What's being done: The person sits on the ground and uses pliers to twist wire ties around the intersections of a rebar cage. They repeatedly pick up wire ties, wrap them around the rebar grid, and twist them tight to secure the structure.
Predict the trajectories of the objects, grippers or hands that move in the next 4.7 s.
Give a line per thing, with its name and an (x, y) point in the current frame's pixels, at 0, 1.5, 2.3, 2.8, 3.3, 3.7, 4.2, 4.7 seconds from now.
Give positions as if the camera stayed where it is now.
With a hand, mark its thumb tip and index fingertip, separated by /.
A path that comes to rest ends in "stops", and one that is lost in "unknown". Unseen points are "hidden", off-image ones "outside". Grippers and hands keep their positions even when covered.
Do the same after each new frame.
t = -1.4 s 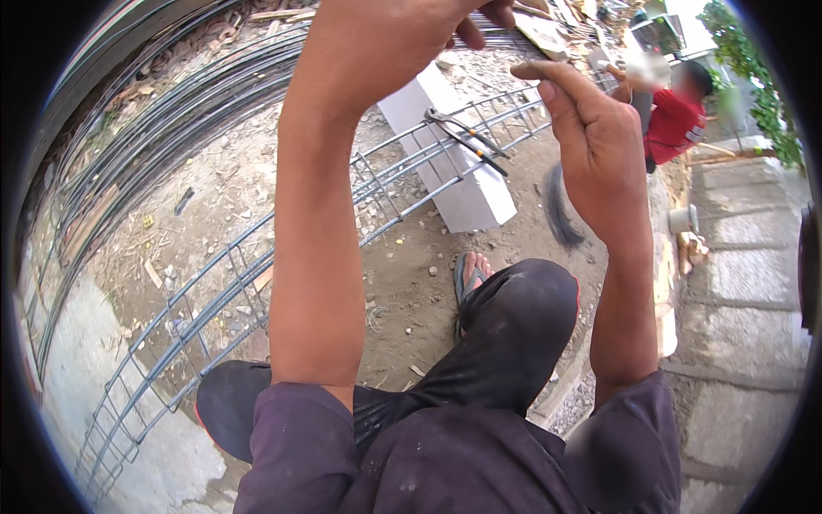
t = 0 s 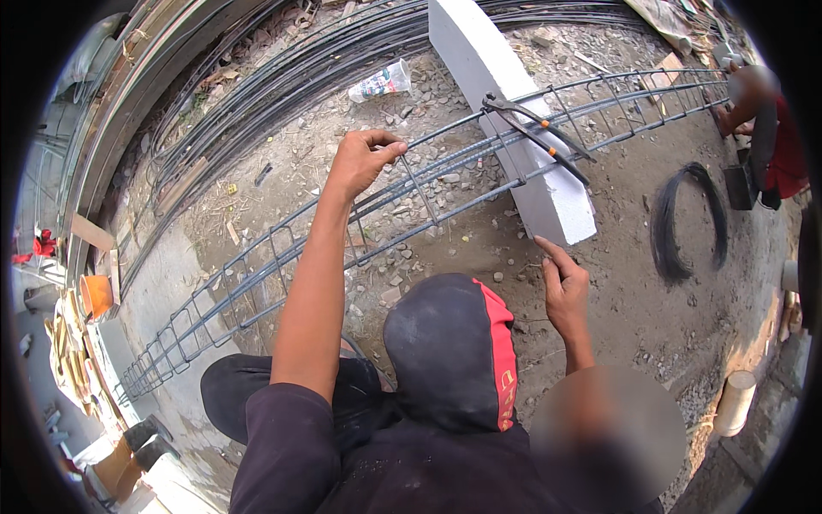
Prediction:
thin wire tie: (536, 262) (394, 145) (393, 132) (403, 151) (400, 147) (396, 146) (388, 149) (396, 142)
left hand: (408, 147)/(401, 145) (411, 138)/(405, 138) (409, 141)/(405, 141) (409, 140)/(403, 144) (404, 142)/(398, 145) (411, 141)/(406, 141) (423, 155)/(411, 146) (411, 143)/(407, 144)
right hand: (548, 260)/(541, 238) (418, 137)/(422, 135) (408, 115)/(414, 106) (417, 184)/(435, 149) (406, 194)/(430, 151) (430, 149)/(437, 145) (415, 120)/(414, 123) (430, 128)/(429, 123)

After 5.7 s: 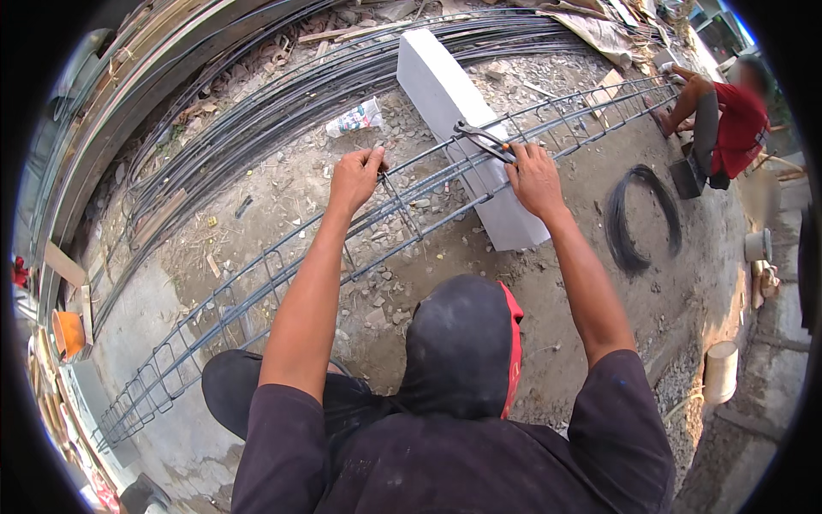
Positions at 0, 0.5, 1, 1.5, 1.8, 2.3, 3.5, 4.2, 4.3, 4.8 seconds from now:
pliers with black and orange handles: (491, 143) (521, 205) (570, 160) (478, 165) (424, 125) (393, 126) (407, 133) (410, 138) stops
thin wire tie: (381, 159) (364, 139) (382, 172) (377, 165) (377, 165) (368, 166) (376, 171) stops
left hand: (385, 151)/(382, 166) (350, 121)/(357, 121) (386, 183)/(389, 168) (388, 184)/(384, 171) (391, 182)/(389, 171) (396, 183)/(391, 183) (391, 184)/(388, 185) (385, 186)/(386, 188) stops
right hand: (510, 165)/(513, 146) (518, 205)/(497, 203) (568, 199)/(569, 194) (520, 182)/(517, 179) (458, 103)/(452, 106) (409, 97)/(408, 95) (424, 114)/(419, 114) (445, 126)/(444, 112) (448, 130)/(443, 112) (431, 129)/(442, 105)

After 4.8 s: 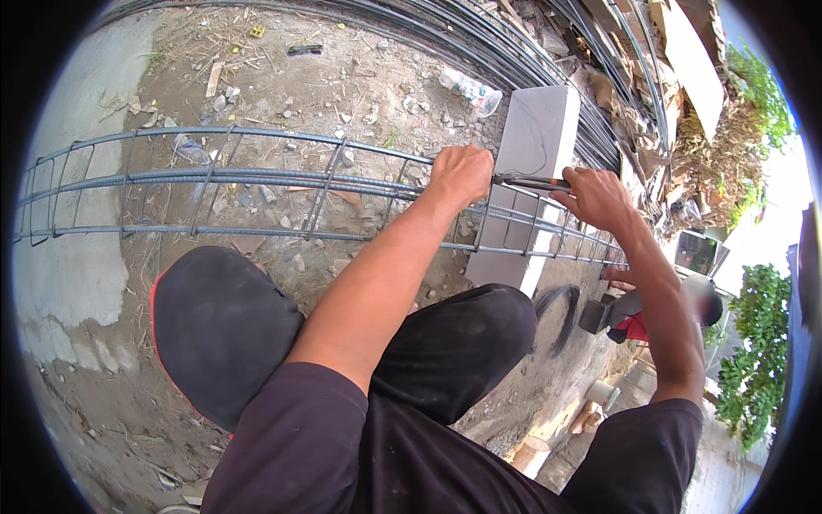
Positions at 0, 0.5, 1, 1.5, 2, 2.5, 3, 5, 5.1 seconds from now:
pliers with black and orange handles: (537, 182) (537, 183) (532, 170) (533, 175) (525, 159) (539, 182) (551, 192) (531, 214) (528, 206)
left hand: (471, 179)/(470, 180) (469, 178)/(469, 179) (471, 177)/(471, 175) (471, 179)/(471, 177) (478, 177)/(480, 176) (479, 177)/(479, 178) (477, 179)/(476, 177) (643, 18)/(632, 19) (716, 27)/(705, 34)
right hand: (556, 192)/(572, 183) (554, 197)/(572, 190) (552, 172)/(569, 158) (566, 201)/(571, 177) (560, 152)/(547, 146) (562, 203)/(574, 186) (549, 200)/(563, 205) (511, 237)/(525, 223) (501, 232)/(517, 219)

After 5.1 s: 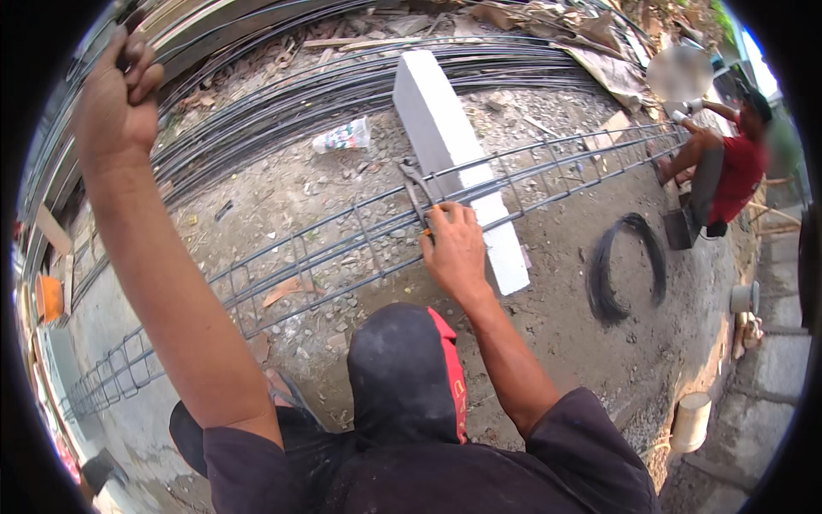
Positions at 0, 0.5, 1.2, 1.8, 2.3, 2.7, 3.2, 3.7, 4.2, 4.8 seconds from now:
pliers with black and orange handles: (420, 197) (429, 199) (435, 215) stops
right hand: (424, 237)/(431, 214) (430, 240)/(437, 221) (250, 309)/(259, 291) (140, 289)/(133, 269) (148, 246)/(183, 170) (184, 235)/(187, 226) (146, 234)/(150, 230) (176, 205)/(182, 205) (197, 156)/(191, 184) (124, 280)/(123, 272)

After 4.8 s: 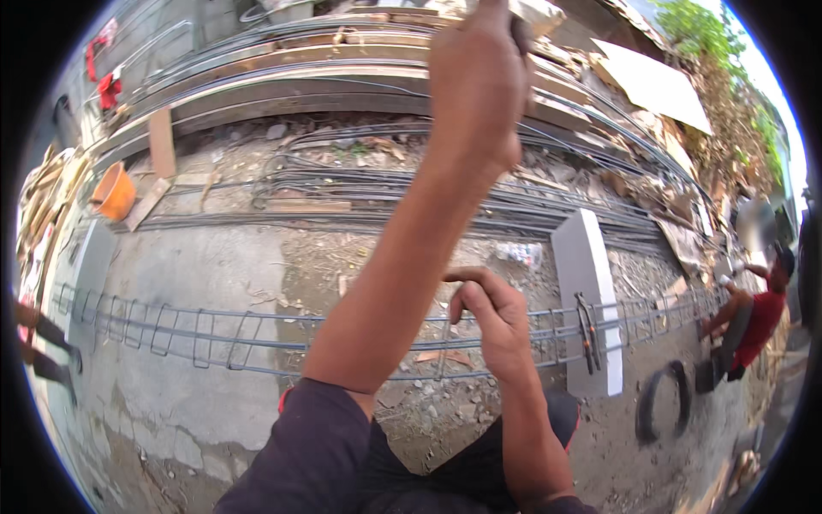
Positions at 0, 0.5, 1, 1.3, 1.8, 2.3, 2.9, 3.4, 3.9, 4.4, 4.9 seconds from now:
left hand: outside/(510, 48) (620, 115)/(620, 127) (607, 130)/(606, 128) (640, 210)/(623, 203) (513, 320)/(505, 314) (505, 318)/(489, 311) (497, 356)/(479, 357) (508, 366)/(487, 368) (502, 374)/(490, 371) (500, 373)/(481, 367) (504, 374)/(489, 369)
right hand: (466, 284)/(445, 274) (584, 249)/(568, 239) (579, 243)/(569, 229) (669, 316)/(662, 302) (522, 414)/(517, 412) (491, 383)/(492, 379) (494, 378)/(499, 376) (525, 405)/(523, 401) (507, 417)/(504, 414) (497, 390)/(490, 394) (503, 385)/(500, 386)

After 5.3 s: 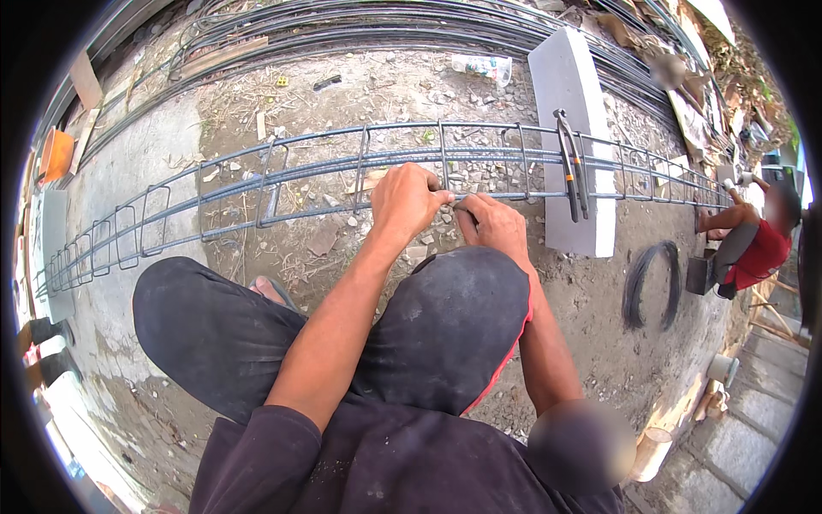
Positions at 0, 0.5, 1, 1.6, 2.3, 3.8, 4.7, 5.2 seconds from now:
left hand: (452, 198)/(434, 194) (447, 201)/(433, 195) (438, 194)/(423, 192) (445, 196)/(428, 191) (441, 203)/(433, 195) (427, 208)/(439, 206) (446, 196)/(430, 195) (442, 185)/(424, 199)
right hand: (459, 213)/(463, 208) (456, 185)/(453, 182) (446, 194)/(456, 190) (451, 212)/(462, 199) (445, 221)/(455, 208) (443, 203)/(431, 222) (446, 209)/(456, 205) (445, 203)/(453, 203)

